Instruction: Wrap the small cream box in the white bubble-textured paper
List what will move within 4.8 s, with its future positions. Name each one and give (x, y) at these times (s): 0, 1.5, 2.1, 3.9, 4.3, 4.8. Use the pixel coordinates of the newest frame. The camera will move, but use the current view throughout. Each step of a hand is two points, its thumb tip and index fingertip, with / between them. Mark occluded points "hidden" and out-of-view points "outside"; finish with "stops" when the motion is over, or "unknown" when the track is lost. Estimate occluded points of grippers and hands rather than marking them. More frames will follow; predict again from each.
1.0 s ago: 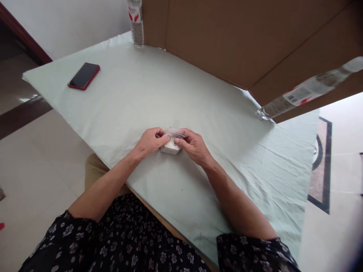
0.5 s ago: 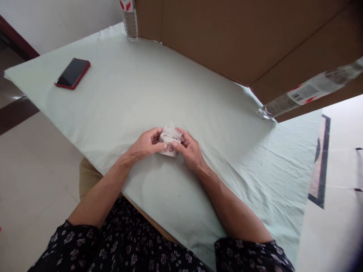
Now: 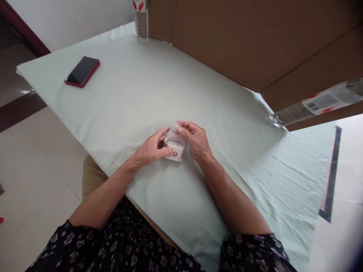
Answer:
small cream box: (175, 151) (173, 143) (173, 143) (173, 143) (173, 143) (169, 141)
left hand: (175, 151)/(170, 128) (154, 133)/(157, 122) (131, 138)/(124, 125) (128, 143)/(117, 122) (171, 155)/(170, 122) (163, 149)/(167, 118)
right hand: (177, 127)/(176, 125) (190, 131)/(190, 119) (190, 131)/(190, 121) unknown

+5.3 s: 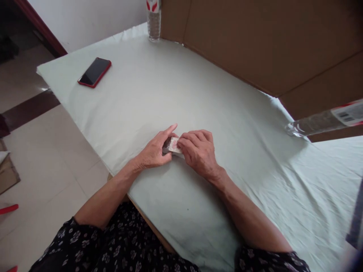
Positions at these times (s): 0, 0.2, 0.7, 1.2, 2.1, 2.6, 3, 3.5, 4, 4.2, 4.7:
small cream box: (176, 147) (177, 149) (181, 152) (181, 149) (177, 158) (181, 151) (182, 141) (182, 141) (182, 141) (182, 141) (243, 142)
white bubble-textured paper: (175, 147) (176, 149) (183, 147) (184, 143) (185, 142) (187, 136) (186, 127) (190, 128) (184, 137) (181, 144) (181, 144)
left hand: (168, 154)/(178, 124) (170, 155)/(180, 125) (175, 159)/(180, 127) (176, 157)/(176, 124) (173, 146)/(180, 134) (177, 148)/(173, 137) (154, 134)/(155, 134) (169, 146)/(172, 127) (162, 141)/(162, 133) (167, 148)/(167, 134) (170, 163)/(171, 136)
right hand: (182, 142)/(176, 144) (185, 138)/(181, 140) (198, 124)/(193, 130) (191, 134)/(189, 136) (184, 145)/(191, 146) (194, 132)/(192, 140) (207, 126)/(207, 133) (199, 134)/(201, 123) (186, 178)/(180, 175) (190, 151)/(187, 143) (237, 146)/(245, 134)

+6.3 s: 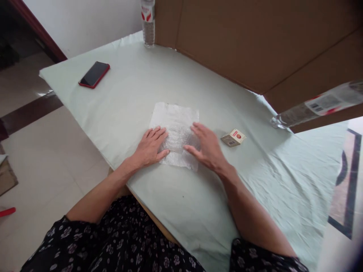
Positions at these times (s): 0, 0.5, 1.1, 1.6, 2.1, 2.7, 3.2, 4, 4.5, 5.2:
small cream box: (233, 138) (213, 131) (174, 134) (174, 134) (174, 134) (177, 135) (175, 145) (175, 148) hidden hidden
white bubble-textured paper: (174, 135) (174, 135) (174, 135) (174, 135) (174, 124) (177, 121) (176, 130) (175, 133) stops
left hand: (169, 149)/(170, 134) (168, 151)/(166, 126) (167, 151)/(165, 125) (153, 133)/(155, 124) (169, 151)/(170, 140) (174, 134)/(170, 136) (172, 143)/(169, 146) (172, 145)/(169, 142) (159, 139)/(158, 137) (155, 144)/(148, 149)
right hand: (186, 144)/(191, 126) (208, 138)/(214, 124) (175, 141)/(174, 126) (178, 151)/(174, 139) (181, 146)/(178, 148) (179, 132)/(180, 134) (178, 140)/(177, 144) (180, 140)/(180, 140) (170, 153)/(169, 148) (170, 150)/(169, 153)

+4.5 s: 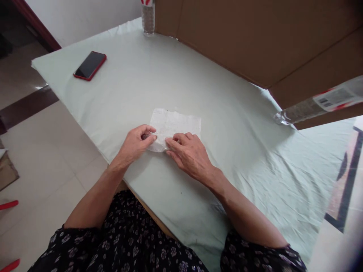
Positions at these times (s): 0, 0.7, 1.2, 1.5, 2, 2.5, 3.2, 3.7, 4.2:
white bubble-textured paper: (175, 130) (174, 130) (178, 128) (182, 130) (184, 135) (183, 134) (185, 134) (183, 132) (177, 132)
left hand: (158, 136)/(157, 133) (154, 141)/(147, 145) (165, 139)/(161, 142) (165, 145)/(173, 147) (170, 144)/(175, 144) (172, 146)/(176, 146) (172, 147)/(179, 146) (174, 147)/(182, 139) (169, 148)/(173, 131)
right hand: (169, 150)/(168, 145) (169, 147)/(168, 150) (169, 148)/(165, 136) (180, 151)/(169, 132) (204, 151)/(206, 143) (185, 144)/(200, 128) (191, 139)/(201, 127) (184, 137)/(194, 122) (177, 154)/(178, 128)

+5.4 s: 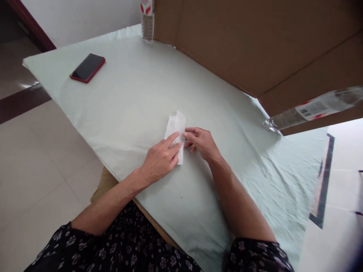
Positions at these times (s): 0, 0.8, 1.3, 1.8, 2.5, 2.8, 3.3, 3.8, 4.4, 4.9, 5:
white bubble-textured paper: (176, 136) (177, 137) (176, 141) (175, 152) (175, 151) stops
left hand: (175, 150)/(181, 146) (174, 151)/(181, 145) (171, 150)/(170, 139) (172, 152)/(173, 141) (173, 152)/(176, 143) (172, 149)/(166, 130) (172, 159)/(170, 147) (173, 162)/(173, 149) (173, 161)/(172, 149) stops
right hand: (181, 133)/(184, 132) (176, 130)/(178, 130) (177, 136)/(178, 133) (179, 152)/(176, 152) (178, 151)/(178, 149) (177, 149)/(178, 154) (188, 151)/(191, 140) (174, 157)/(170, 149) (174, 142)/(174, 140) (176, 143)/(177, 149) (176, 145)/(175, 148)

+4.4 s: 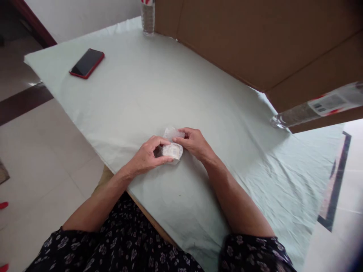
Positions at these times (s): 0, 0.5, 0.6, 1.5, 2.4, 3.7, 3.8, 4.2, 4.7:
small cream box: (171, 152) (171, 151) (170, 150) (170, 152) (168, 149) (168, 144) stops
left hand: (171, 158)/(170, 145) (172, 155)/(170, 143) (173, 155)/(169, 143) (171, 152)/(168, 124) (167, 142)/(165, 126) (165, 146)/(166, 138) (165, 146)/(166, 138) (166, 146)/(166, 137) (161, 149)/(159, 127)
right hand: (172, 138)/(173, 136) (174, 139)/(175, 145) (173, 141)/(173, 145) (173, 135)/(172, 136) (169, 138)/(167, 141) (172, 144)/(168, 143) (176, 142)/(173, 135) (168, 150)/(164, 142) (173, 154)/(174, 123)

